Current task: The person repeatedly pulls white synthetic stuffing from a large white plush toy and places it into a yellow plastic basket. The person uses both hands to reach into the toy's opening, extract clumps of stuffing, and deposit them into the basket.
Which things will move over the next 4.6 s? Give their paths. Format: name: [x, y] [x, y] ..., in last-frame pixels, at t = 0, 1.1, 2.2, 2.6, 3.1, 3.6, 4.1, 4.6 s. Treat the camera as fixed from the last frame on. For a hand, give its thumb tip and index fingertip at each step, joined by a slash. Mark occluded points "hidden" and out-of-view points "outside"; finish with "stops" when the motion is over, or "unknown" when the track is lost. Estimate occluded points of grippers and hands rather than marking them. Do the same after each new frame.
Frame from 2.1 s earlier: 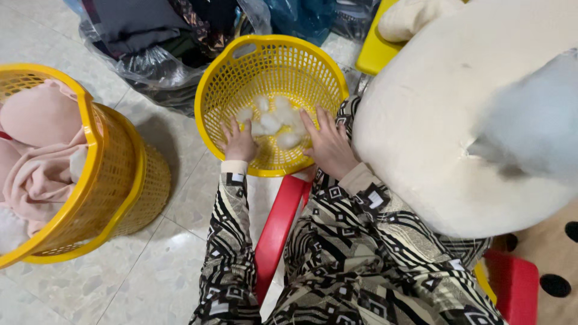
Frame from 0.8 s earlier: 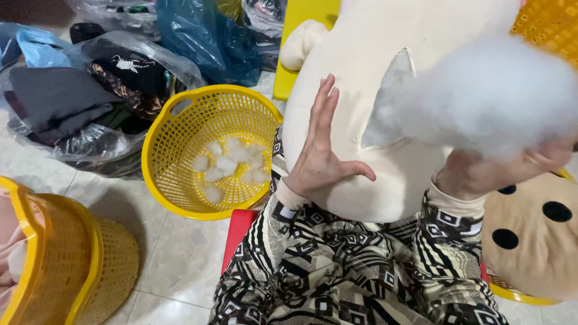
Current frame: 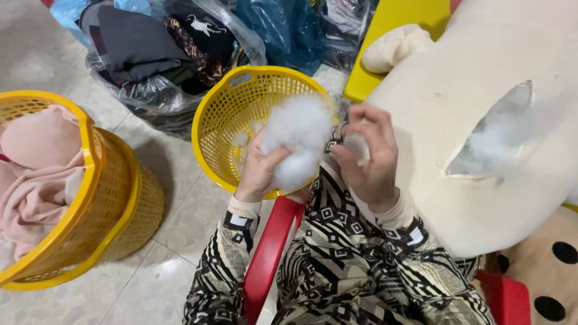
large white stuffing clump: [298, 135] [225, 142] [336, 141] [333, 147] [314, 166] [324, 158] [308, 155] [268, 176]
left hand: [293, 147]/[291, 119] [230, 128]/[226, 119] [263, 151]/[249, 119] [285, 146]/[263, 113] [291, 142]/[297, 133] [258, 143]/[246, 117] [318, 177]/[300, 119] [272, 179]/[273, 170]
right hand: [332, 144]/[342, 126] [288, 156]/[287, 103] [326, 150]/[342, 120] [321, 157]/[337, 123] [318, 168]/[314, 161] [318, 161]/[323, 142] [310, 157]/[320, 132] [371, 100]/[370, 104]

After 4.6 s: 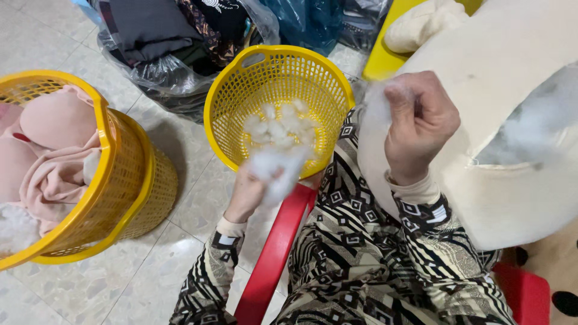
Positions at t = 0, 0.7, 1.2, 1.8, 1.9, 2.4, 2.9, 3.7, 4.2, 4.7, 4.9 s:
large white stuffing clump: [275, 170] [250, 158] [260, 158] [240, 165] [241, 165] [273, 144] [311, 145] [315, 140] [320, 144] [321, 137] [317, 138]
left hand: [279, 173]/[280, 163] [260, 174]/[230, 131] [270, 183]/[246, 136] [244, 161]/[241, 154] [243, 160]/[239, 153] [259, 144]/[265, 120] [188, 127]/[204, 119] [302, 146]/[296, 105] [224, 119]/[217, 106] [287, 138]/[269, 116] [316, 161]/[304, 116]
right hand: [384, 89]/[383, 93] [289, 131]/[319, 78] [270, 185]/[274, 120] [308, 112]/[305, 82] [289, 138]/[286, 92] [273, 162]/[276, 123] [308, 149]/[312, 132] [331, 157]/[324, 132] [329, 151]/[325, 137] [322, 146]/[332, 117] [322, 139]/[328, 117]

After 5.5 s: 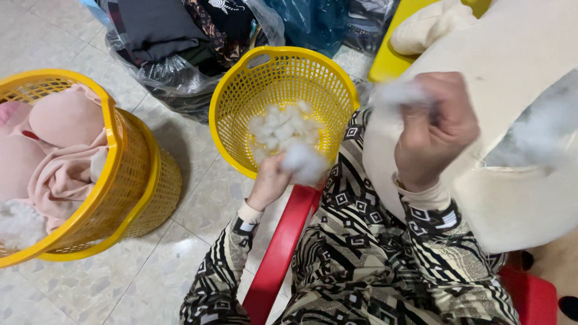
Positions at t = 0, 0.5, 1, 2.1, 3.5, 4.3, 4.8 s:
large white stuffing clump: [304, 162] [252, 146] [276, 146] [281, 152] [338, 94] hidden hidden
left hand: [295, 168]/[300, 157] [258, 153]/[248, 134] [264, 141]/[267, 138] [257, 137]/[265, 121] [266, 144]/[264, 140] [274, 152]/[268, 122] [456, 172]/[450, 90]
right hand: [396, 95]/[393, 97] [305, 136]/[309, 94] [302, 139]/[297, 135] [291, 153]/[290, 153] [354, 114]/[348, 95] [381, 153]/[422, 102] [534, 148]/outside

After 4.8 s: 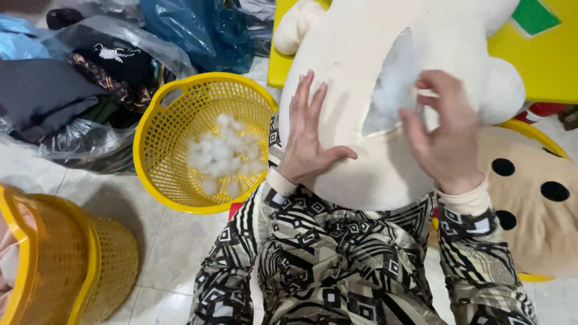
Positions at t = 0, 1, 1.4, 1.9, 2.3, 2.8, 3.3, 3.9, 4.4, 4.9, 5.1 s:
small white stuffing clump: [388, 104] [381, 107] [382, 118] [388, 129] [370, 130] [243, 135] [229, 170] [157, 174] [198, 163] [227, 166] [223, 156]
left hand: [356, 153]/[319, 85] [382, 159]/[345, 97] [383, 170]/[349, 117] [377, 150]/[386, 113] [348, 135]/[359, 120] [244, 145]/[244, 129] [238, 182]/[216, 139] [136, 169]/[137, 159] [188, 161]/[189, 154] [124, 176]/[135, 175] [167, 152]/[159, 147]
right hand: [406, 113]/[429, 77] [390, 106]/[380, 100] [380, 135]/[379, 130] [384, 149]/[397, 128] [380, 151]/[432, 103] [363, 146]/[390, 110] [243, 166]/[229, 146] [222, 134]/[221, 126] [200, 170]/[197, 143] [226, 164]/[226, 156] [224, 161]/[223, 141]

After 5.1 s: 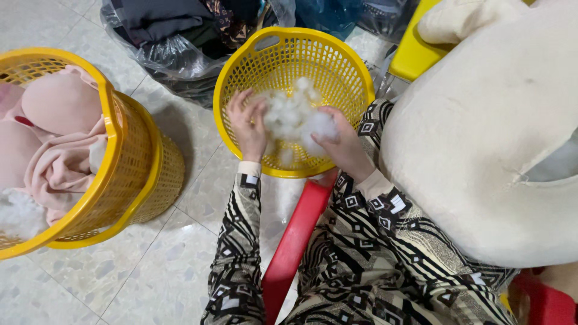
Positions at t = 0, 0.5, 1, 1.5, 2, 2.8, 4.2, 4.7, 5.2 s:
small white stuffing clump: [318, 132] [324, 134] [283, 123] [295, 114] hidden hidden hidden hidden hidden
beige stringy stuffing scraps: outside outside outside outside outside hidden [479, 125] [537, 130] [521, 117]
left hand: [262, 108]/[256, 101] [311, 140]/[312, 135] [277, 130]/[272, 123] [285, 126]/[281, 104] [374, 137]/[367, 91] outside/[569, 99] [460, 137]/[461, 128] [536, 145]/[568, 112] [535, 118]/[539, 135]
right hand: [315, 137]/[321, 115] [338, 118]/[332, 114] [323, 128]/[338, 88] [325, 158]/[328, 114] [479, 134]/[499, 113] outside [523, 136]/[524, 125] [551, 156]/[567, 148] [527, 127]/outside

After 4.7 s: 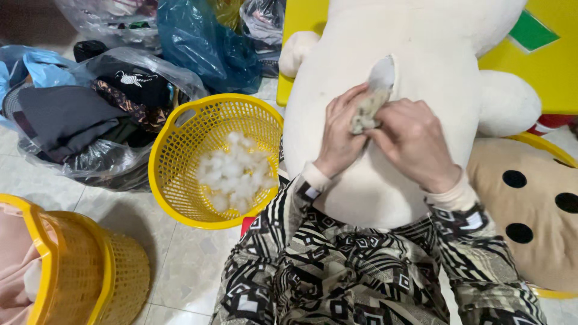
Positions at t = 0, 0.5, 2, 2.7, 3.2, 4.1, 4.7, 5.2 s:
beige stringy stuffing scraps: [368, 111] [361, 104] [179, 163] [243, 179] stops
tiny white stuffing tuft: hidden hidden hidden hidden hidden [323, 161] [208, 170] hidden
left hand: [372, 123]/[374, 93] [360, 104]/[373, 114] [143, 162]/[143, 152] [185, 162]/[167, 112] [359, 103]/[365, 80] [317, 167]/[321, 159] [234, 182]/[218, 161] [354, 126]/[337, 110]
right hand: [374, 129]/[378, 120] [372, 109]/[404, 37] [219, 161]/[218, 138] [265, 198]/[244, 159] [414, 115]/[424, 93] [376, 115]/[383, 82] [331, 157]/[323, 145] [373, 130]/[383, 127]

